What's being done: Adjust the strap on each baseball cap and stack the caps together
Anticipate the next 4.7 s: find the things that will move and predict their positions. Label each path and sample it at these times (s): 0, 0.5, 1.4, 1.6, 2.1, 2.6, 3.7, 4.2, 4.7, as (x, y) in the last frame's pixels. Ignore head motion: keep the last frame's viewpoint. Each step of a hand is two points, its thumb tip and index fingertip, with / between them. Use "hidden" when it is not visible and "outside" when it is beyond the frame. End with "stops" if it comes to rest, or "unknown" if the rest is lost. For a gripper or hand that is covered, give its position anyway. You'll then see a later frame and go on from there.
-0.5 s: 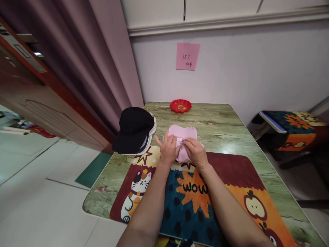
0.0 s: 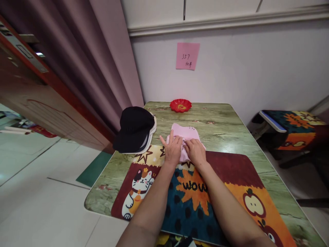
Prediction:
left hand: (181, 144)/(186, 141) (179, 139)/(181, 140) (181, 125)/(179, 125) (182, 126)/(181, 127) (186, 128)/(184, 126) (186, 129)/(186, 124) stops
right hand: (185, 145)/(185, 145) (195, 137)/(194, 137) (197, 123)/(198, 125) (197, 121)/(197, 123) (185, 124)/(188, 132) (191, 120)/(190, 130) (188, 123)/(191, 132) (188, 124)/(190, 133) (186, 125)/(188, 133)

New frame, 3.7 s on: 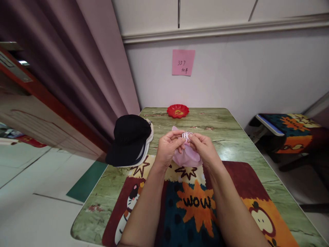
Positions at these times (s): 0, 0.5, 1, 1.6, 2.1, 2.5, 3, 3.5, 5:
pink baseball cap: (186, 150) (186, 150) (186, 151) (187, 150) (186, 151) (186, 150) (185, 150) (184, 151) (179, 143)
left hand: (187, 140)/(185, 134) (185, 140)/(185, 134) (186, 141)/(185, 135) (186, 141)/(185, 135) (186, 142)/(185, 135) (186, 141)/(186, 135) (186, 141)/(182, 133) (185, 139)/(181, 143) (170, 134)/(169, 136)
right hand: (188, 134)/(191, 144) (187, 136)/(190, 144) (186, 137)/(188, 145) (187, 137)/(188, 141) (186, 137)/(188, 141) (186, 138)/(187, 141) (187, 135)/(188, 141) (185, 138)/(183, 140) (190, 139)/(189, 136)

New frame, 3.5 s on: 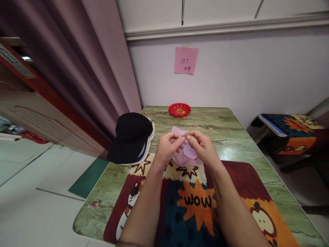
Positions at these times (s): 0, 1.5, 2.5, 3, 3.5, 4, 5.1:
pink baseball cap: (186, 150) (181, 142) (184, 148) (185, 148) (188, 147) (190, 147) (191, 145)
left hand: (187, 138)/(183, 142) (172, 132)/(170, 134) (187, 141)/(185, 142) (186, 139)/(184, 143) (188, 138)/(184, 137) (193, 139)/(191, 132) (193, 141)/(194, 136)
right hand: (187, 137)/(185, 139) (192, 138)/(191, 134) (189, 141)/(184, 139) (191, 134)/(190, 139) (191, 131)/(193, 137) (197, 129)/(197, 135) (195, 138)/(199, 140)

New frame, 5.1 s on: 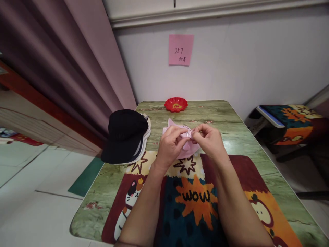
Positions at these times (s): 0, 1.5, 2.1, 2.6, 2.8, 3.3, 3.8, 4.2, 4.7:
left hand: (188, 138)/(190, 133) (188, 137)/(190, 133) (189, 138)/(192, 132) (188, 138)/(191, 134) (187, 137)/(189, 134) (187, 137)/(190, 135) (187, 137)/(188, 132) (186, 135)/(183, 137) (184, 135)/(182, 137)
right hand: (191, 135)/(195, 136) (192, 135)/(193, 138) (193, 136)/(194, 138) (191, 135)/(192, 137) (190, 135)/(191, 136) (191, 136)/(192, 139) (188, 136)/(189, 138) (184, 136)/(186, 138) (182, 136)/(184, 138)

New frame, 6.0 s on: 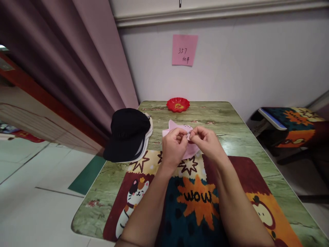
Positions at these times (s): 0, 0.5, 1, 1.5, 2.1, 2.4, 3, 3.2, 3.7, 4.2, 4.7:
left hand: (187, 136)/(188, 137) (187, 138)/(194, 137) (186, 136)/(192, 137) (187, 134)/(184, 130) (194, 137)/(192, 130) (194, 136)/(192, 130) (194, 135)/(193, 130) (192, 136)/(191, 133) (195, 132)/(191, 131) (193, 137)/(194, 131) (195, 139)/(196, 133)
right hand: (190, 138)/(191, 139) (191, 138)/(194, 139) (190, 137)/(193, 138) (187, 131)/(190, 134) (193, 126)/(195, 130) (195, 125)/(196, 129) (199, 125)/(201, 128) (197, 127)/(199, 130) (193, 130)/(195, 134) (194, 132)/(196, 135) (194, 136)/(197, 138)

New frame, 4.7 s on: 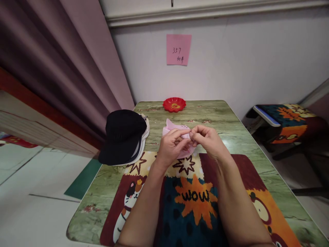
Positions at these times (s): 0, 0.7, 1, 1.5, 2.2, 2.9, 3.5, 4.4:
left hand: (190, 140)/(191, 133) (190, 140)/(191, 134) (188, 139)/(191, 134) (188, 140)/(189, 136) (180, 138)/(176, 127) (176, 134)/(178, 129) (175, 135)/(176, 136) (175, 136)/(173, 139)
right hand: (189, 137)/(192, 138) (190, 139)/(191, 138) (189, 138)/(191, 138) (185, 138)/(189, 139) (180, 140)/(177, 134) (181, 136)/(179, 130) (183, 137)/(183, 141) (179, 138)/(177, 134)

